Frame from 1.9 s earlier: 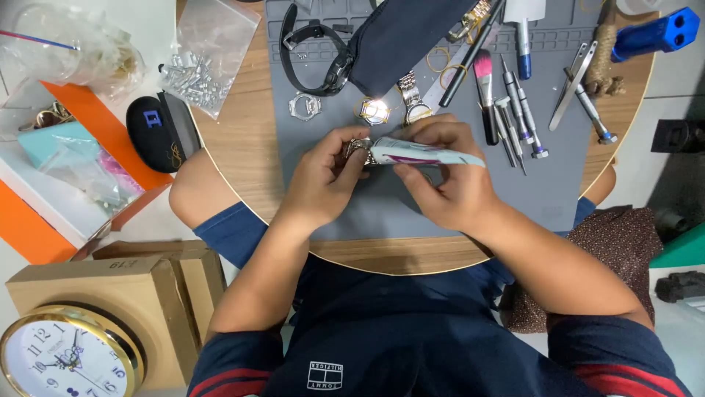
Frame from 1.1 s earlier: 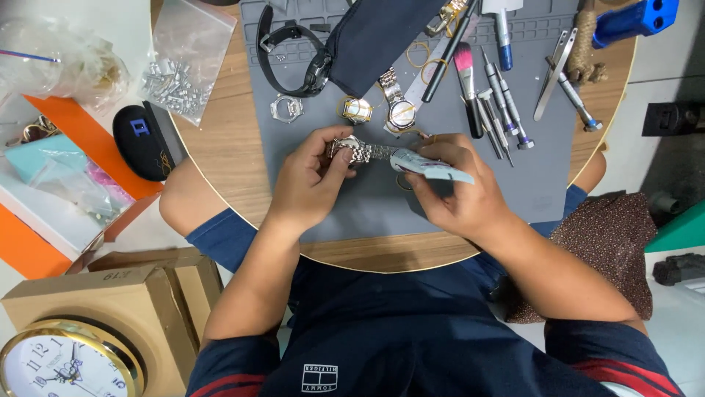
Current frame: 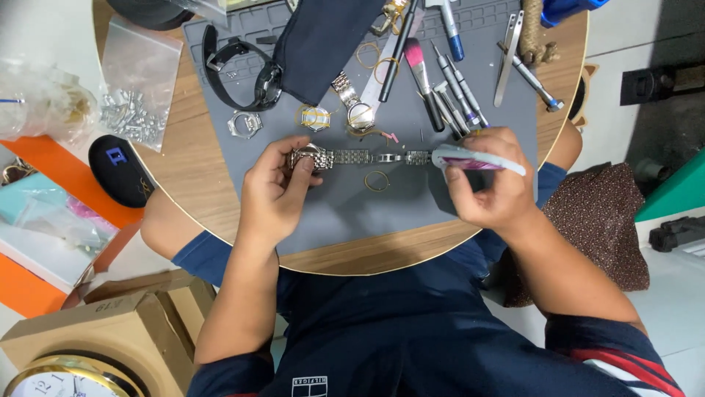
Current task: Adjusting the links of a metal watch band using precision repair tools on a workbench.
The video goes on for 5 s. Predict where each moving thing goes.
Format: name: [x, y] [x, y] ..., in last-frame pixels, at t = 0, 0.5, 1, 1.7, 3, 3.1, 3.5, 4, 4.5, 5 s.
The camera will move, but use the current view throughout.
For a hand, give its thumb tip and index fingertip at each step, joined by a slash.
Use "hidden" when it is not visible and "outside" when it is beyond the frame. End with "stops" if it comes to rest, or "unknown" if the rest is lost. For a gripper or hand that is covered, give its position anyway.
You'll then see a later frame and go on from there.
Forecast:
silver metal-band watch: [316, 158] [319, 158] [317, 157] [321, 166] [339, 122] [341, 122] [353, 123] [364, 118] [367, 132] [362, 132]
purple and white glue tube: [476, 161] [520, 28] [488, 31] stops
left hand: [304, 164]/[307, 143] [310, 161]/[308, 141] [305, 163]/[305, 141] [311, 164]/[314, 141] [337, 133]/[343, 99] [336, 131]/[342, 98] [343, 135]/[349, 107] [349, 125]/[350, 105] [358, 142]/[356, 128] [347, 143]/[341, 131]
right hand: [451, 168]/[470, 147] [507, 53]/[523, 44] [417, 167]/[414, 148] [431, 171]/[417, 156] [375, 125]/[368, 116] [376, 125]/[365, 117] [392, 135]/[394, 109] [394, 151]/[410, 141] [384, 131]/[387, 104] [398, 111]/[395, 86]

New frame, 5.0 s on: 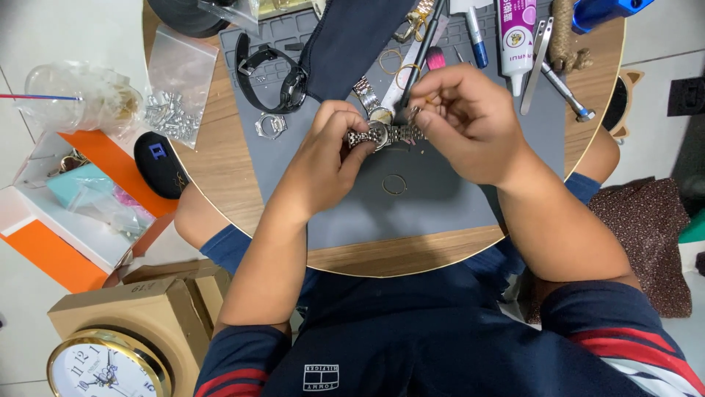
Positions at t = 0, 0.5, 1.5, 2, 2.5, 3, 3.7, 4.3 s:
left hand: [368, 145]/[362, 133] [367, 138]/[367, 112] [378, 143]/[372, 116] [368, 130]/[382, 115] [367, 126]/[380, 122] [384, 138]/[382, 119] [384, 141]/[384, 123] [384, 144]/[383, 127]
right hand: [419, 115]/[417, 90] [420, 107]/[419, 86] [385, 148]/[388, 132] [402, 139]/[393, 132] [400, 137]/[386, 129] [398, 134]/[386, 123] [393, 135]/[387, 128] [396, 139]/[390, 133]

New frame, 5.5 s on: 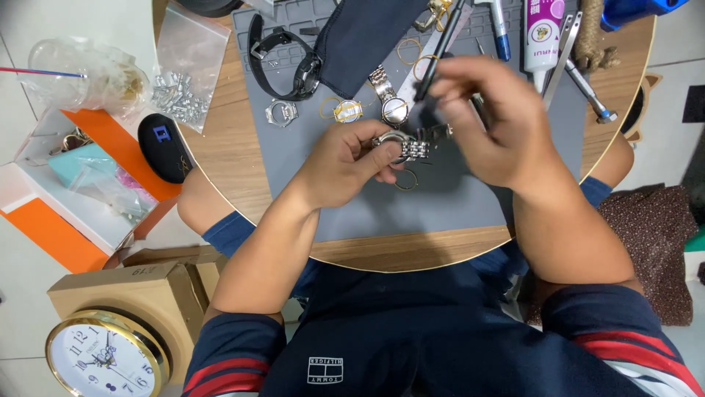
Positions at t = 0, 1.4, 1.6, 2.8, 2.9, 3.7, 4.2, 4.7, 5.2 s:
silver metal-band watch: [401, 147] [385, 127] [391, 127] [398, 129] [401, 148] [391, 136] [381, 132] [368, 114] [362, 130]
yellow rubber band: hidden hidden hidden hidden hidden [434, 118] [404, 131] [379, 142] [387, 144]
left hand: [395, 150]/[401, 150] [375, 131]/[389, 129] [386, 132]/[396, 128] [401, 145]/[375, 136] [404, 169]/[372, 116] [392, 142]/[383, 145] [390, 134]/[383, 145] [354, 114]/[366, 136] [345, 128]/[368, 142]
right hand: [452, 100]/[444, 68] [400, 151]/[410, 145] [401, 137]/[410, 127] [410, 143]/[423, 155] [415, 154]/[424, 166] [454, 115]/[423, 89] [411, 179]/[387, 156] [392, 180]/[389, 178] [414, 152]/[408, 144]

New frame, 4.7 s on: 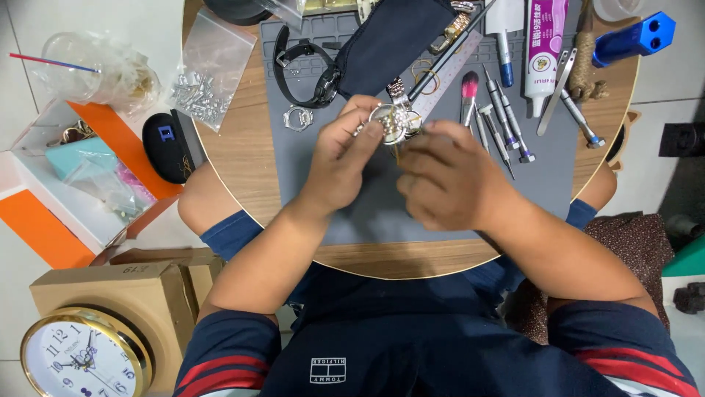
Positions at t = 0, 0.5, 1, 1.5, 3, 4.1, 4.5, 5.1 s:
silver metal-band watch: [388, 124] [383, 137] [389, 144] [384, 156] [386, 131] [395, 168] [406, 174] [414, 168]
yellow rubber band: [398, 150] [402, 153] [388, 182] [415, 169] [401, 144] [427, 167] [433, 152] [447, 154]
left hand: [376, 123]/[383, 144] [369, 134]/[387, 149] [373, 141]/[398, 147] [369, 155]/[388, 172] [375, 129]/[383, 151] [380, 163]/[400, 179] [391, 171]/[411, 180] [408, 167]/[416, 170]
right hand: [408, 185]/[404, 184] [426, 162]/[422, 154] [393, 217]/[398, 210] [458, 156]/[457, 172] [420, 166]/[410, 157] [541, 133]/[498, 78] [583, 132]/[507, 32] [522, 194]/[497, 60]

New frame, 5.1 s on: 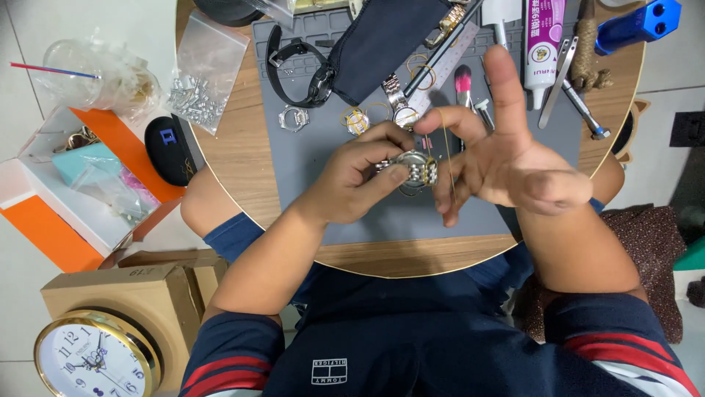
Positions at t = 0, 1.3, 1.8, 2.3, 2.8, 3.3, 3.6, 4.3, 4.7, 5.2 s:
silver metal-band watch: [411, 169] [388, 86] [374, 87] [391, 104] [401, 101] [395, 85] [391, 83] [385, 100] [377, 101] [372, 110]
yellow rubber band: [443, 154] [391, 93] [383, 103] [408, 123] [402, 105] [415, 81] [408, 89] [382, 105] [377, 109] [382, 127]
left hand: [404, 168]/[413, 170] [363, 81]/[392, 97] [352, 82]/[385, 79] [366, 98]/[401, 112] [382, 102]/[399, 119] [393, 90]/[396, 101] [379, 81]/[385, 106] [365, 93]/[396, 106] [358, 96]/[388, 110] [352, 103]/[367, 131]
right hand: [521, 195]/[492, 56] [413, 124]/[424, 125] [416, 129]/[403, 104] [474, 142]/[477, 88] [587, 69]/outside [435, 182]/[423, 120] [408, 159]/[408, 144] [393, 190]/[380, 162] [413, 153]/[412, 138] [407, 168]/[411, 148]

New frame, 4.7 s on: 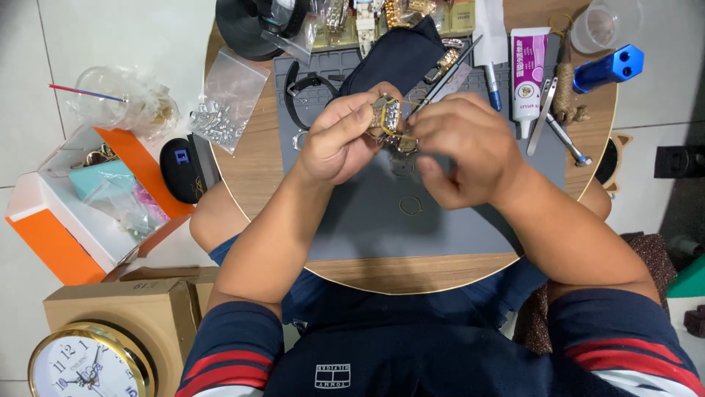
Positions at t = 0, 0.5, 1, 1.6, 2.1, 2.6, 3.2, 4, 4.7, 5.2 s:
silver metal-band watch: [387, 118] [383, 124] [394, 114] [397, 101] [402, 105] [411, 110] [412, 107] [392, 89] [397, 91] [410, 110]
yellow rubber band: [387, 124] [390, 140] [400, 114] [410, 100] [419, 100] [427, 104] [426, 101] [408, 82] [409, 86] [423, 103]
left hand: [370, 113]/[396, 125] [366, 118]/[378, 142] [376, 113]/[395, 129] [387, 108]/[382, 113] [393, 107]/[392, 106] [406, 112]/[401, 115] [404, 109]/[403, 114] [386, 95]/[383, 99] [390, 102]/[386, 106] [406, 119]/[402, 120]
right hand: [417, 160]/[416, 149] [412, 176]/[415, 157] [513, 116]/[469, 23] [556, 147]/[523, 14] [467, 150]/[509, 27] [454, 105]/[485, 22] [437, 116]/[481, 30] [456, 111]/[478, 51] [468, 103]/[492, 56] [421, 113]/[417, 98]

